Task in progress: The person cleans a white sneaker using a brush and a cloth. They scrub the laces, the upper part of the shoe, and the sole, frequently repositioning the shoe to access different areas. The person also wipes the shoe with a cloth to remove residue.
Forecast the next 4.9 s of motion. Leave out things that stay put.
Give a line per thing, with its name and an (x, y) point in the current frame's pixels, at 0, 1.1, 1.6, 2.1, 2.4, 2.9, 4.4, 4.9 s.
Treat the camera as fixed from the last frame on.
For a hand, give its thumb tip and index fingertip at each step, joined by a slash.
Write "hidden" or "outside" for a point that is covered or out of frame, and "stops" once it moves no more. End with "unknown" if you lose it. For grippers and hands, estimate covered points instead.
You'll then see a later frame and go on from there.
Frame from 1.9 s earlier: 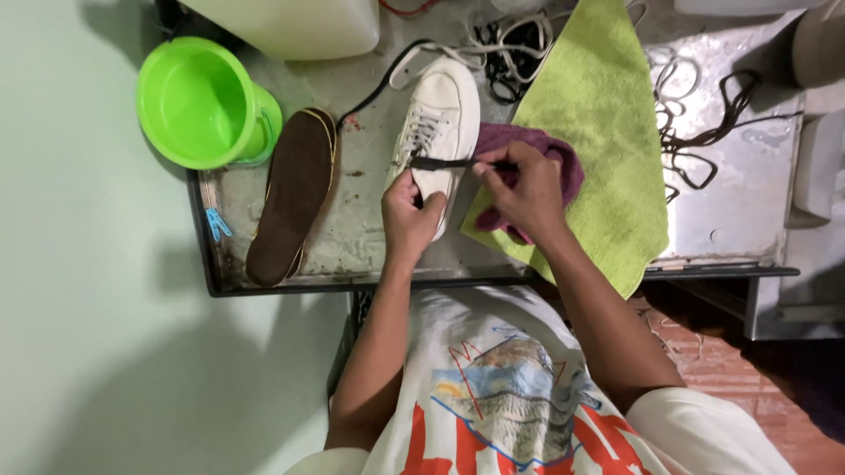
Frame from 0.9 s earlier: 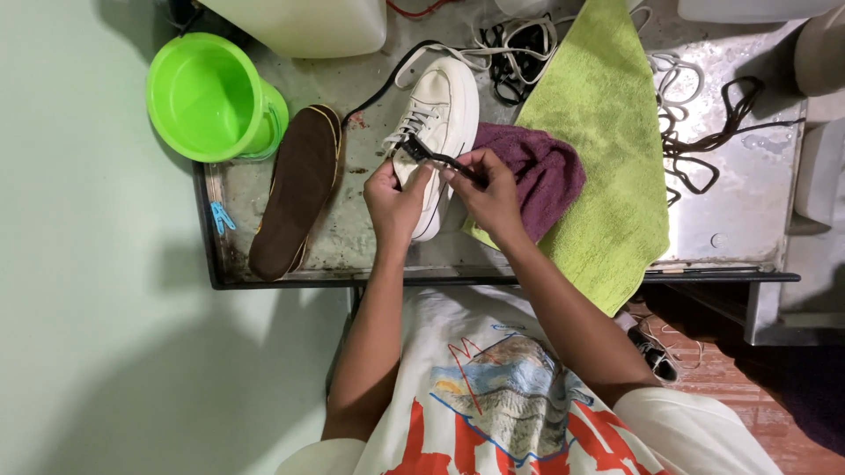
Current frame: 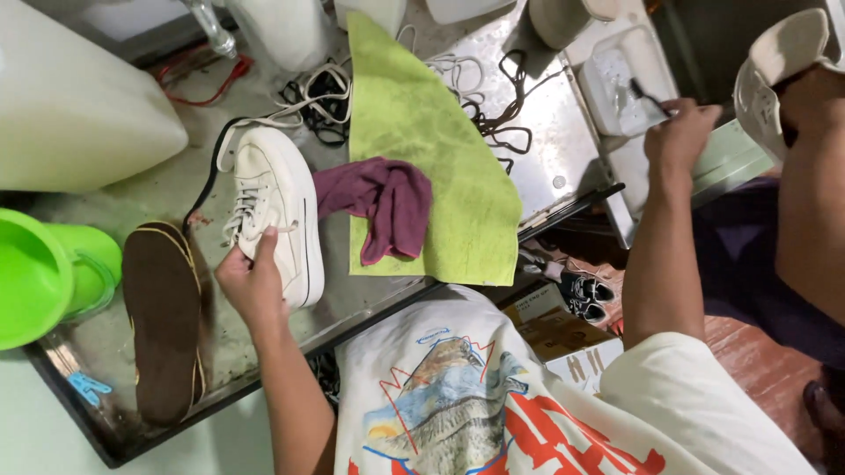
small black brush: (656, 103) (318, 243) (319, 245) (320, 233) (317, 236) (318, 234) (314, 229) (303, 216)
right hand: (673, 128)/(666, 108) (367, 267)/(331, 249) (356, 264)/(322, 241) (362, 253)/(323, 229) (359, 251)/(322, 232) (357, 253)/(320, 231) (349, 248)/(312, 227) (339, 234)/(302, 211)

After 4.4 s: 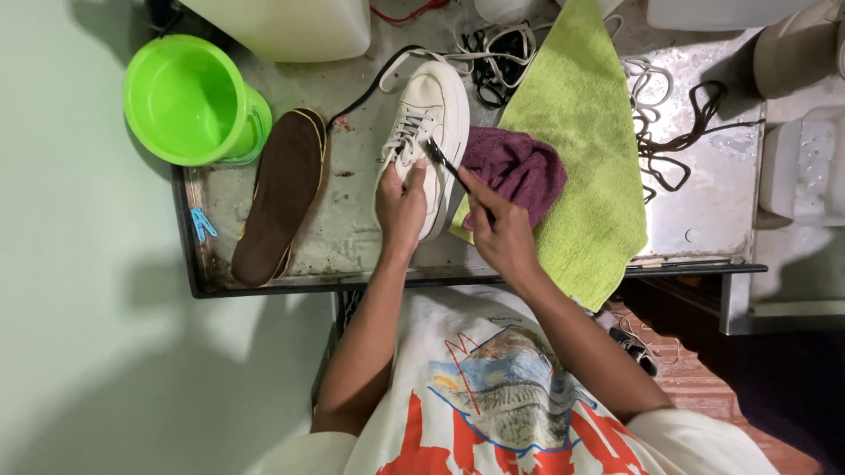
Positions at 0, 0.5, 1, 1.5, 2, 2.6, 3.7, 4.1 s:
small black brush: (456, 174) (453, 157) (456, 159) (489, 116) (467, 184) (459, 164) (482, 171) (473, 165)
right hand: (477, 205)/(456, 171) (476, 189)/(455, 153) (473, 191)/(451, 154) (512, 154)/(489, 113) (488, 215)/(471, 177) (476, 199)/(460, 163) (492, 178)/(503, 175) (475, 166)/(499, 159)

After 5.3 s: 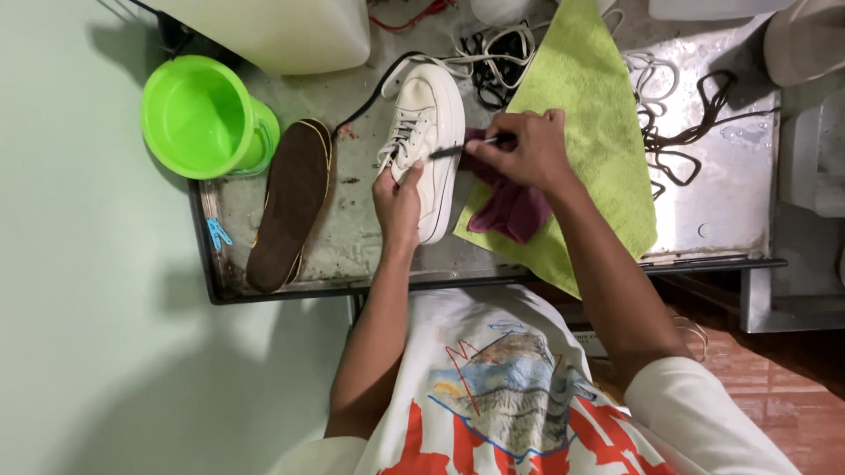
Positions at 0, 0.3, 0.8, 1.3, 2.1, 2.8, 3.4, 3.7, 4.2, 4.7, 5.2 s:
small black brush: (475, 145) (487, 141) (484, 137) (487, 136) (464, 145) (471, 143) (478, 132) (469, 140) (512, 110) (499, 117) (515, 155)
left hand: (423, 161)/(419, 168) (424, 162)/(420, 169) (423, 160)/(420, 167) (422, 162)/(419, 165) (418, 164)/(416, 172) (420, 161)/(417, 170) (420, 161)/(418, 172) (421, 163)/(417, 175) (418, 161)/(416, 168) (429, 165)/(423, 178) (446, 189)/(429, 198)
right hand: (474, 150)/(492, 144) (484, 143)/(503, 140) (482, 140)/(502, 137) (484, 140)/(506, 139) (458, 152)/(486, 139) (464, 153)/(491, 140) (467, 141)/(493, 131) (460, 153)/(484, 138) (501, 128)/(521, 128) (493, 144)/(502, 115) (531, 154)/(526, 151)

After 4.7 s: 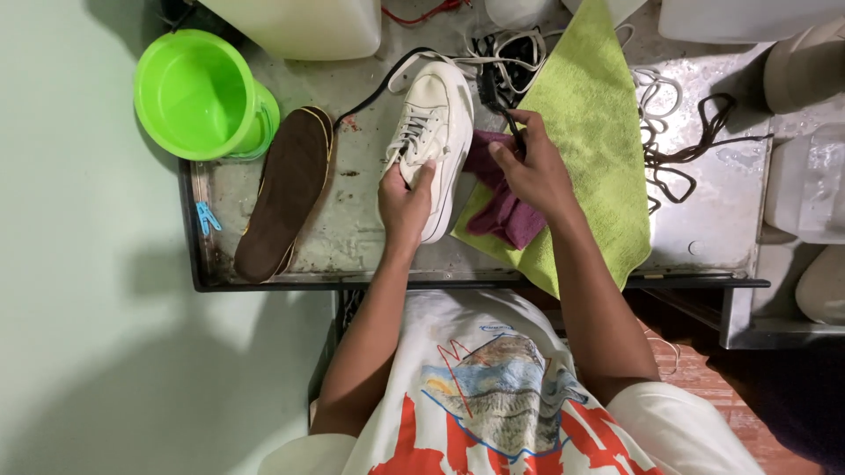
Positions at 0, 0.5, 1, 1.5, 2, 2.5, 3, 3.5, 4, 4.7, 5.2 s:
white sneaker: (429, 148) (440, 154) (444, 157) (446, 156) (447, 159) (447, 168) (450, 173) (451, 173) (455, 175) stops
small black brush: (508, 121) (520, 160) (483, 158) (492, 153) (499, 154) (481, 162) (487, 169) (469, 176) (468, 198) (491, 176) (492, 173)
left hand: (435, 163)/(427, 176) (449, 189)/(431, 197) (448, 194)/(432, 195) (448, 194)/(434, 186) (448, 195)/(434, 197) (449, 202)/(427, 210) (453, 206)/(432, 213) (457, 204)/(423, 211) (457, 210)/(431, 219) (456, 208)/(432, 220) (458, 209)/(438, 222)
right hand: (500, 148)/(511, 119) (536, 160)/(531, 157) (482, 161)/(483, 154) (498, 153)/(496, 153) (507, 148)/(504, 152) (487, 156)/(485, 155) (485, 168)/(487, 168) (470, 173)/(472, 175) (462, 196)/(463, 197) (491, 175)/(491, 177) (497, 169)/(498, 170)

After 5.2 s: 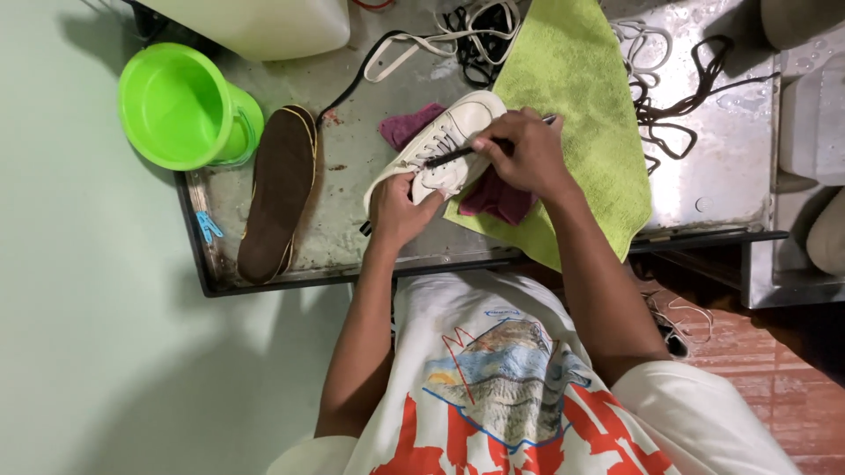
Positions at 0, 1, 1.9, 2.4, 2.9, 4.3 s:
small black brush: (473, 149) (473, 152) (470, 156) (455, 161) (468, 152) (466, 159)
right hand: (477, 144)/(479, 145) (476, 144)/(477, 154) (476, 154)/(474, 158) (451, 153)/(457, 163) (469, 152)/(472, 153) (467, 156)/(471, 160)

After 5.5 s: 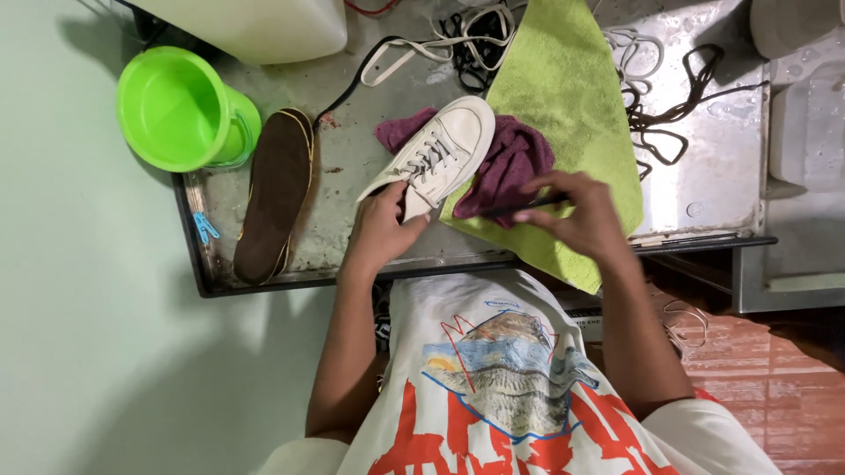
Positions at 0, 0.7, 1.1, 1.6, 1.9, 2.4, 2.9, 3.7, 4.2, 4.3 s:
small black brush: (522, 206) (440, 213) (440, 205) (447, 205) (450, 204) (452, 211) (456, 212) (458, 216) (471, 209) (477, 215)
left hand: (427, 217)/(411, 186) (402, 206)/(401, 181) (416, 184)/(408, 182) (397, 176)/(403, 177) (384, 176)/(391, 174) (404, 191)/(402, 195) (416, 190)/(419, 198) (381, 182)/(385, 183) (411, 200)/(409, 206) (417, 219)/(416, 210)
right hand: (519, 218)/(525, 190) (453, 214)/(421, 183) (437, 197)/(429, 183) (451, 202)/(435, 190) (448, 200)/(439, 192) (445, 200)/(439, 195) (441, 202)/(438, 196) (441, 204)/(441, 196) (458, 191)/(459, 177) (462, 195)/(457, 179)

